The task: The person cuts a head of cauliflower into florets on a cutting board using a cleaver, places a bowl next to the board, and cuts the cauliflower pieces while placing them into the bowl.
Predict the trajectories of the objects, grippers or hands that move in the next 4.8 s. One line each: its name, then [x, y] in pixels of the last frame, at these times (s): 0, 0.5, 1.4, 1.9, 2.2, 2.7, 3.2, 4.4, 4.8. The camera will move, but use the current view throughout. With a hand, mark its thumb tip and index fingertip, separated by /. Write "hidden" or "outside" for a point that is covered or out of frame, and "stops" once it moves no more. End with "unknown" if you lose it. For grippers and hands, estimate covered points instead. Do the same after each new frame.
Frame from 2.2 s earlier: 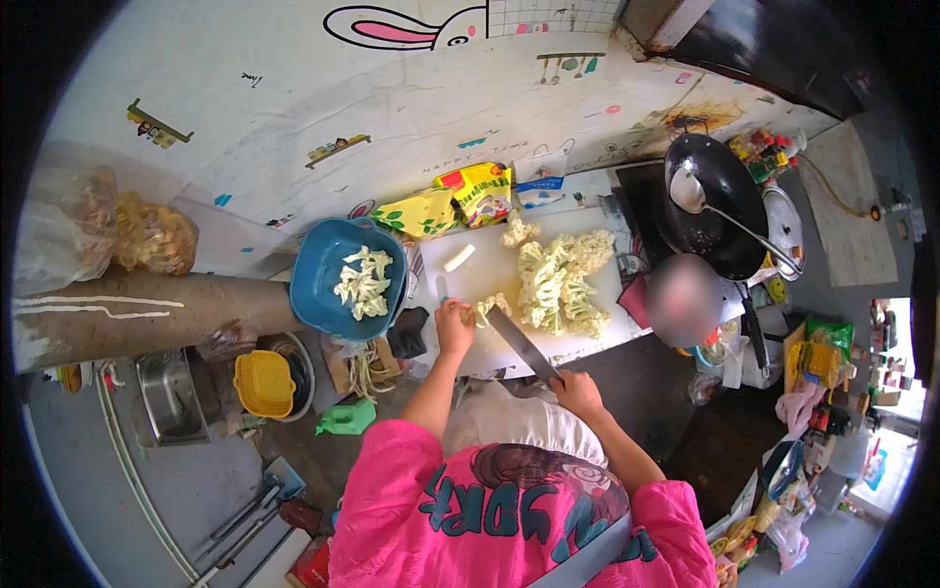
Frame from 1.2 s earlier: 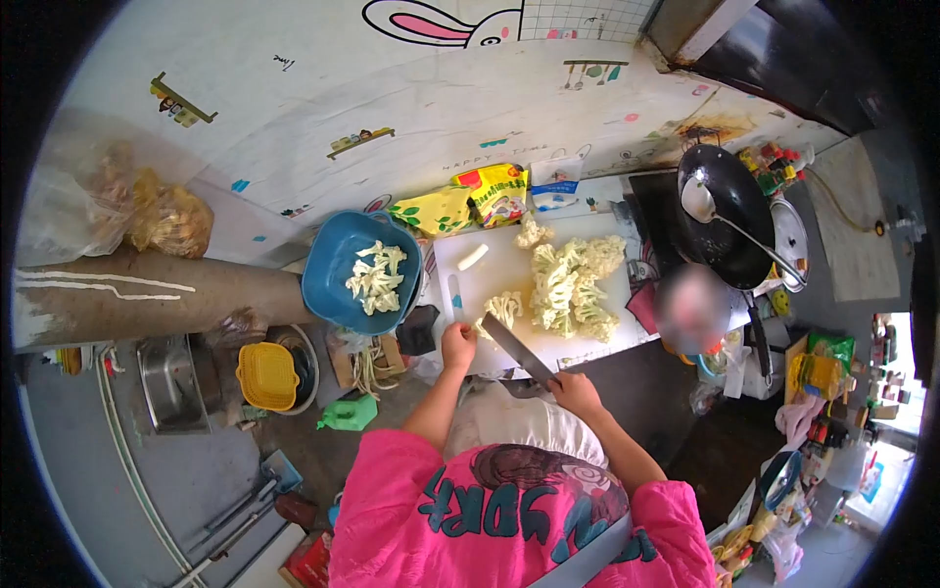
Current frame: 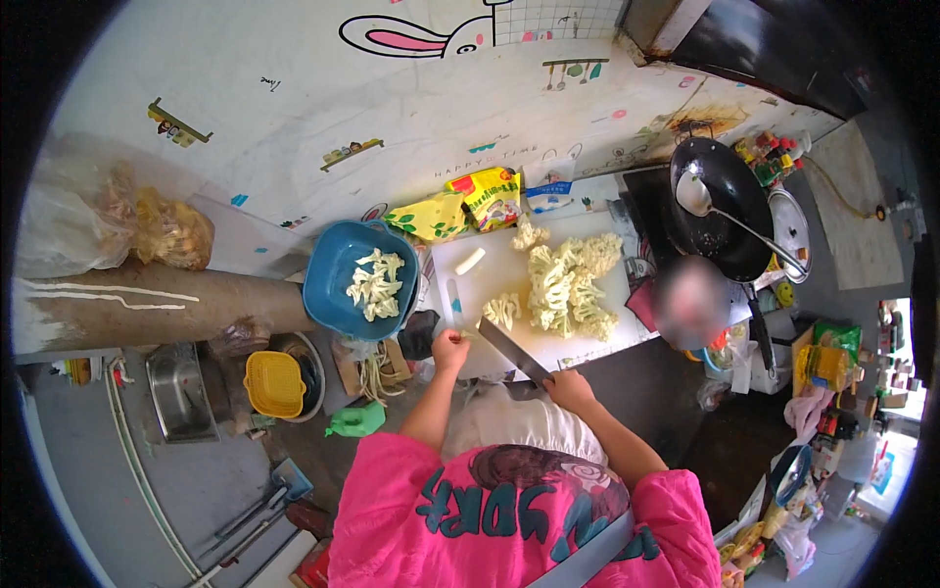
steel cleaver: [514, 351] [551, 340] [554, 339] [523, 335] [512, 338] [529, 336] [536, 340] [570, 347] [583, 338]
small bunch of cauliflower florets: [502, 310] [502, 308] [501, 311] [437, 291] [358, 274] [377, 271] stops
left hand: [466, 337]/[460, 339] [510, 319]/[472, 298] [506, 322]/[496, 302] [446, 296]/[440, 285] [365, 277]/[358, 268] [423, 282]/[411, 268] [479, 342]/[478, 330] [540, 279]/[533, 274] [535, 282]/[524, 278]
right hand: [545, 381]/[551, 383] [573, 378]/[579, 382] [577, 375]/[583, 380] [548, 370]/[557, 374] [540, 373]/[547, 377] [555, 373]/[562, 378] [562, 376]/[569, 381] [590, 388]/[594, 393] [600, 380]/[602, 386]

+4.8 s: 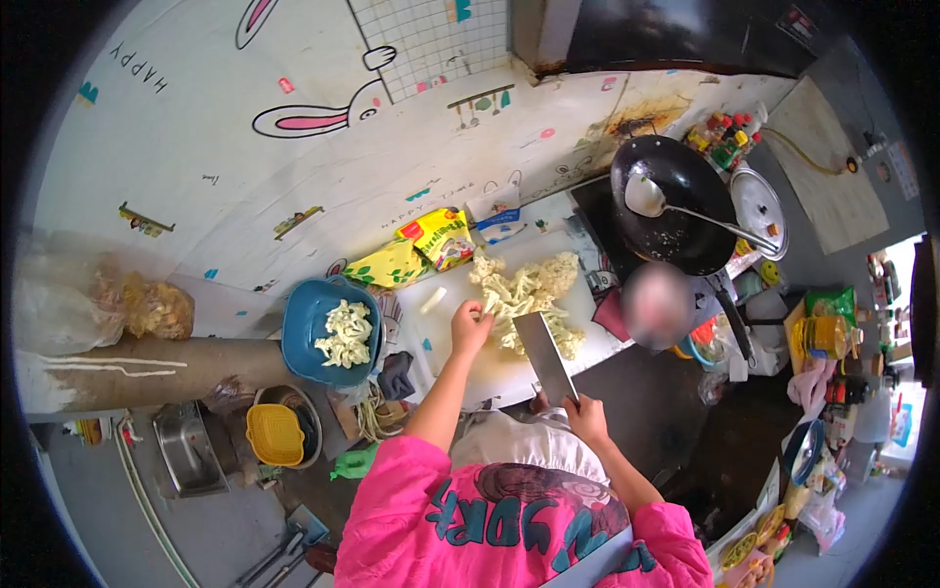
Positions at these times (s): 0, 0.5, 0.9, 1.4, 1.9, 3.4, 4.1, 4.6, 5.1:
steel cleaver: [545, 360] [509, 360] [506, 358] [515, 351] [500, 364] stops
large cauliflower branch: [501, 301] [450, 332] [454, 326] [444, 329] [449, 344] [464, 338] [466, 340] [465, 337] [461, 343]
left hand: [491, 313]/[481, 311] [437, 339]/[431, 329] [448, 330]/[451, 328] [441, 341]/[441, 336] [452, 357]/[431, 355] [474, 361]/[458, 343] [452, 337]/[447, 332] [457, 330]/[456, 332] [440, 339]/[438, 340]
right hand: [566, 399]/[571, 404] [537, 395]/[546, 401] [532, 395]/[543, 401] [537, 388]/[546, 395] [530, 397]/[541, 403] [528, 393]/[536, 394] stops

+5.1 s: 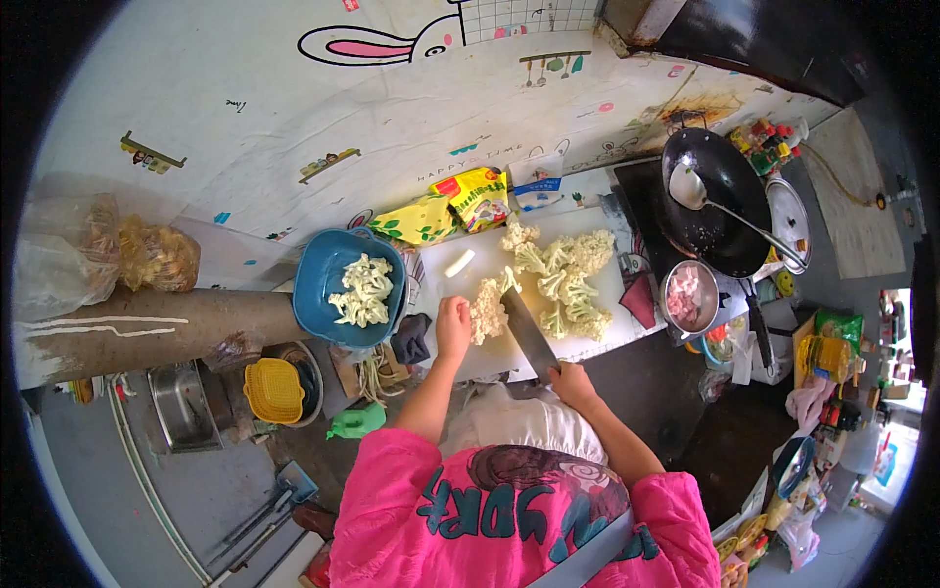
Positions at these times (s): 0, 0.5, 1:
left hand: [467, 305]/[465, 305] [485, 307]/[482, 304] [484, 303]/[484, 303]

